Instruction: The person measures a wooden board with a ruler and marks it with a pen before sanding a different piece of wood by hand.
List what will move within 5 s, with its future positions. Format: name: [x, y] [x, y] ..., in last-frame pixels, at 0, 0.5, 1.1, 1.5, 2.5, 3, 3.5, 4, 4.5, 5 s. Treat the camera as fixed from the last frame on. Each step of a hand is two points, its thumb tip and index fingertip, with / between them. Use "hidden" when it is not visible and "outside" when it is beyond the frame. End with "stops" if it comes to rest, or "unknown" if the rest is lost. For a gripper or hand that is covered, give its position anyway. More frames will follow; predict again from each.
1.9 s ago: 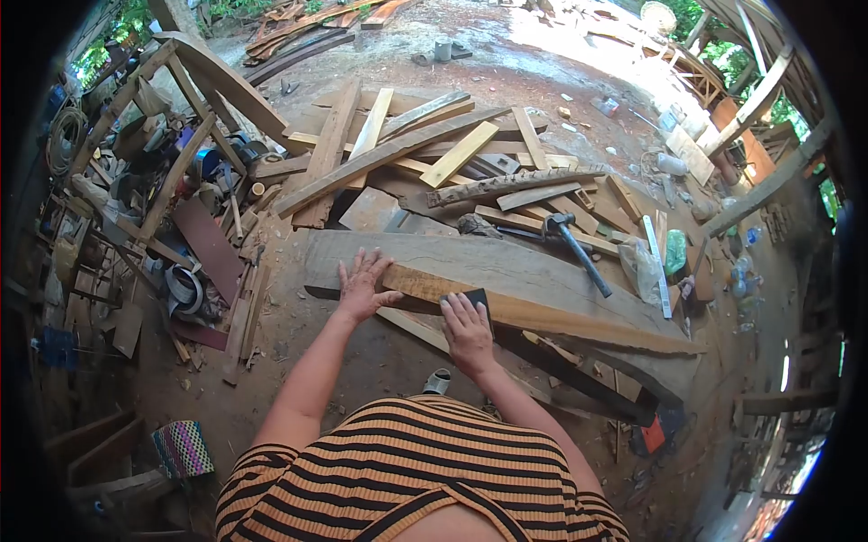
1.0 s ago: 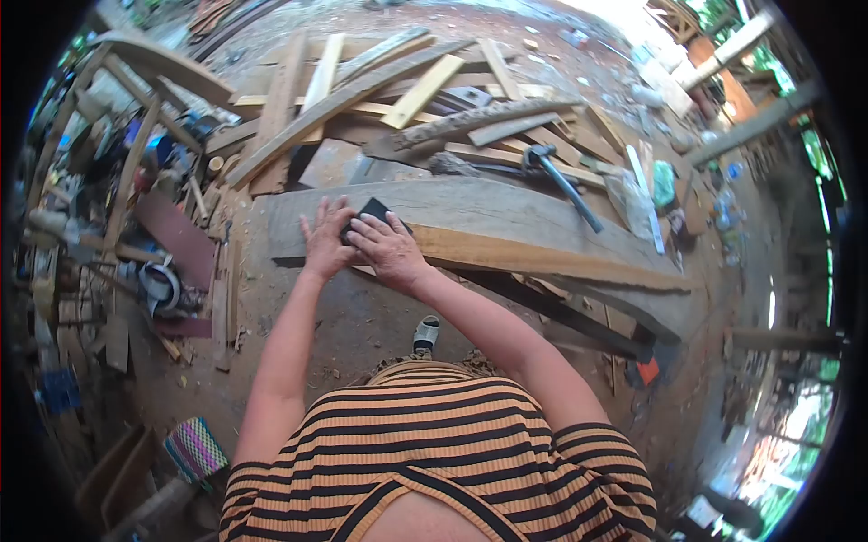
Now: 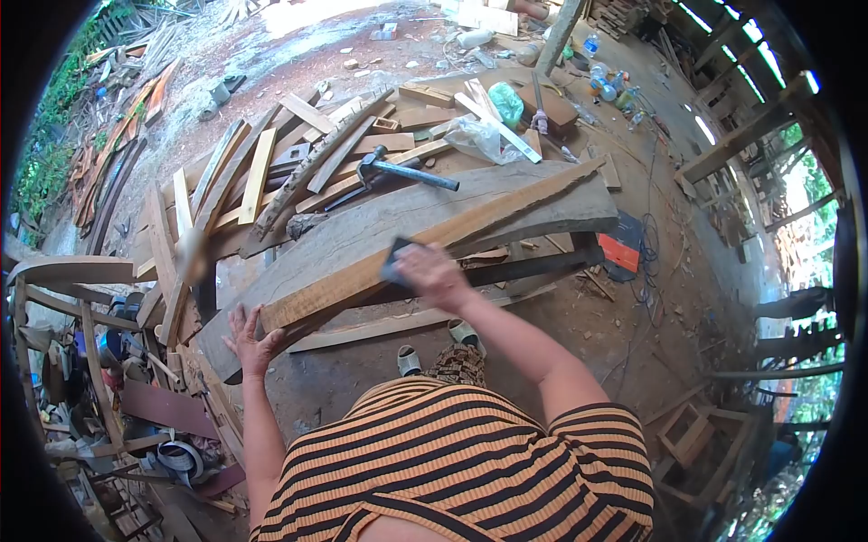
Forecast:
long tapered wooden plank: [414, 249] [423, 243] [440, 239] [439, 235] [440, 240] [435, 242] [436, 233] [434, 233] [441, 222] [493, 196]
black sandpaper piece: [401, 259] [471, 306] [525, 343] [519, 361] [519, 360] [562, 302] [407, 234] [505, 188] [556, 169] [567, 162]
left hand: [284, 334]/[260, 308] [294, 333]/[257, 302] [342, 316]/[332, 279] [339, 314]/[332, 280] [336, 318]/[333, 289] [319, 305]/[317, 290] [320, 296]/[310, 292] [323, 295]/[309, 293] [323, 295]/[310, 292] [428, 245]/[411, 225]
right hand: [417, 275]/[405, 263] [567, 312]/[568, 312] [523, 346]/[522, 347] [516, 362]/[517, 363] [518, 362]/[519, 362] [557, 306]/[557, 300] [408, 262]/[396, 243] [497, 207]/[498, 192] [547, 184]/[542, 172] [556, 171]/[557, 161]

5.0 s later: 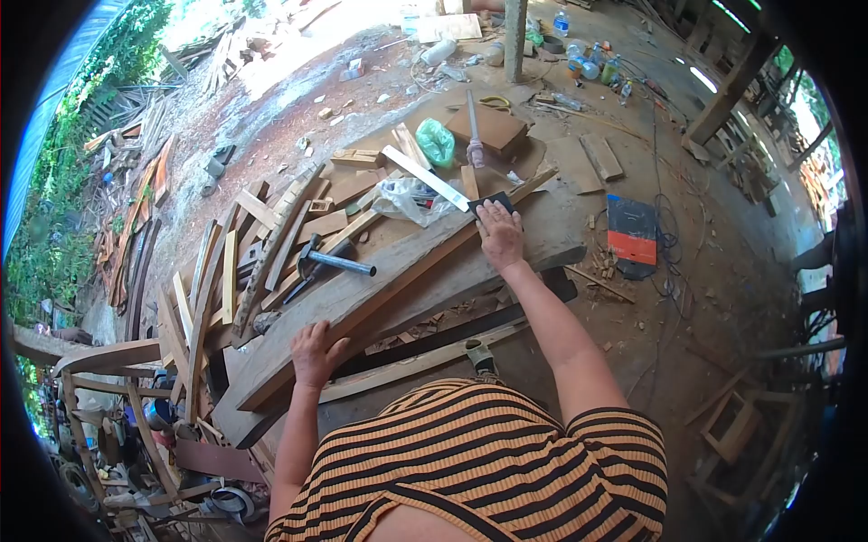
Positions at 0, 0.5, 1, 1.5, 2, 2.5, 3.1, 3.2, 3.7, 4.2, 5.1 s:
long tapered wooden plank: [406, 275] [412, 266] [396, 279] [361, 309] [306, 347] [292, 367] [298, 365] [306, 361] [336, 343] [352, 323] [379, 299]
black sandpaper piece: [491, 206] [525, 182] [445, 239] [433, 239] [381, 276] [318, 330] [240, 403] [258, 381] [330, 308] [417, 247] [505, 231]
left hand: [342, 343]/[324, 327] [358, 322]/[344, 323] [358, 322]/[343, 321] [354, 327]/[338, 326] [273, 383]/[233, 381] [258, 406]/[241, 400] [258, 407]/[241, 400] [259, 408]/[240, 402] [259, 407]/[243, 401] [257, 404]/[243, 399] [242, 399]/[239, 396]
right hand: [478, 223]/[480, 208] [523, 201]/[518, 187] [457, 256]/[445, 241] [435, 260]/[428, 243] [388, 296]/[375, 282] [326, 346]/[315, 332] [260, 413]/[242, 409] [278, 393]/[260, 387] [332, 327]/[327, 312] [419, 269]/[409, 254] [498, 241]/[498, 228]

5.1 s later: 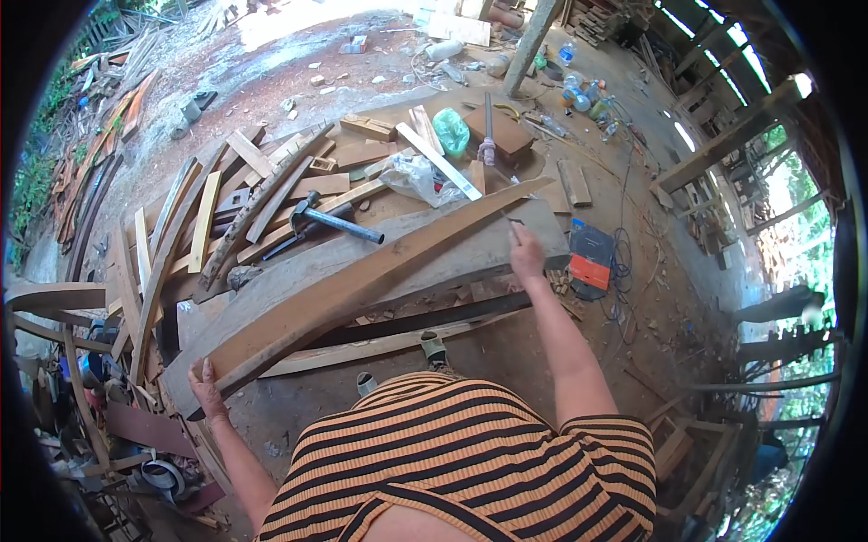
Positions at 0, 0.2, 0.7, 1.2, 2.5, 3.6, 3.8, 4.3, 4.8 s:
long tapered wooden plank: [372, 271] [378, 270] [364, 283] [343, 294] [305, 315] [372, 273] [385, 267] [405, 257] [396, 262]
black sandpaper piece: [515, 226] [517, 218] [382, 271] [411, 243] [316, 297] [370, 273] [357, 288] [538, 181] [520, 183]
left hand: [206, 362]/[201, 358] [208, 366]/[209, 368] [211, 363]/[207, 371] [211, 368]/[210, 371] [206, 368]/[209, 370] [242, 347]/[220, 335] [320, 310]/[295, 291] [345, 305]/[310, 286] unknown
right hand: [508, 234]/[509, 223] [513, 223]/[515, 212] [388, 293]/[382, 273] [403, 263]/[403, 245] [308, 326]/[302, 309] [372, 295]/[368, 282] [370, 313]/[359, 297] [530, 194]/[531, 182] [524, 201]/[519, 189]

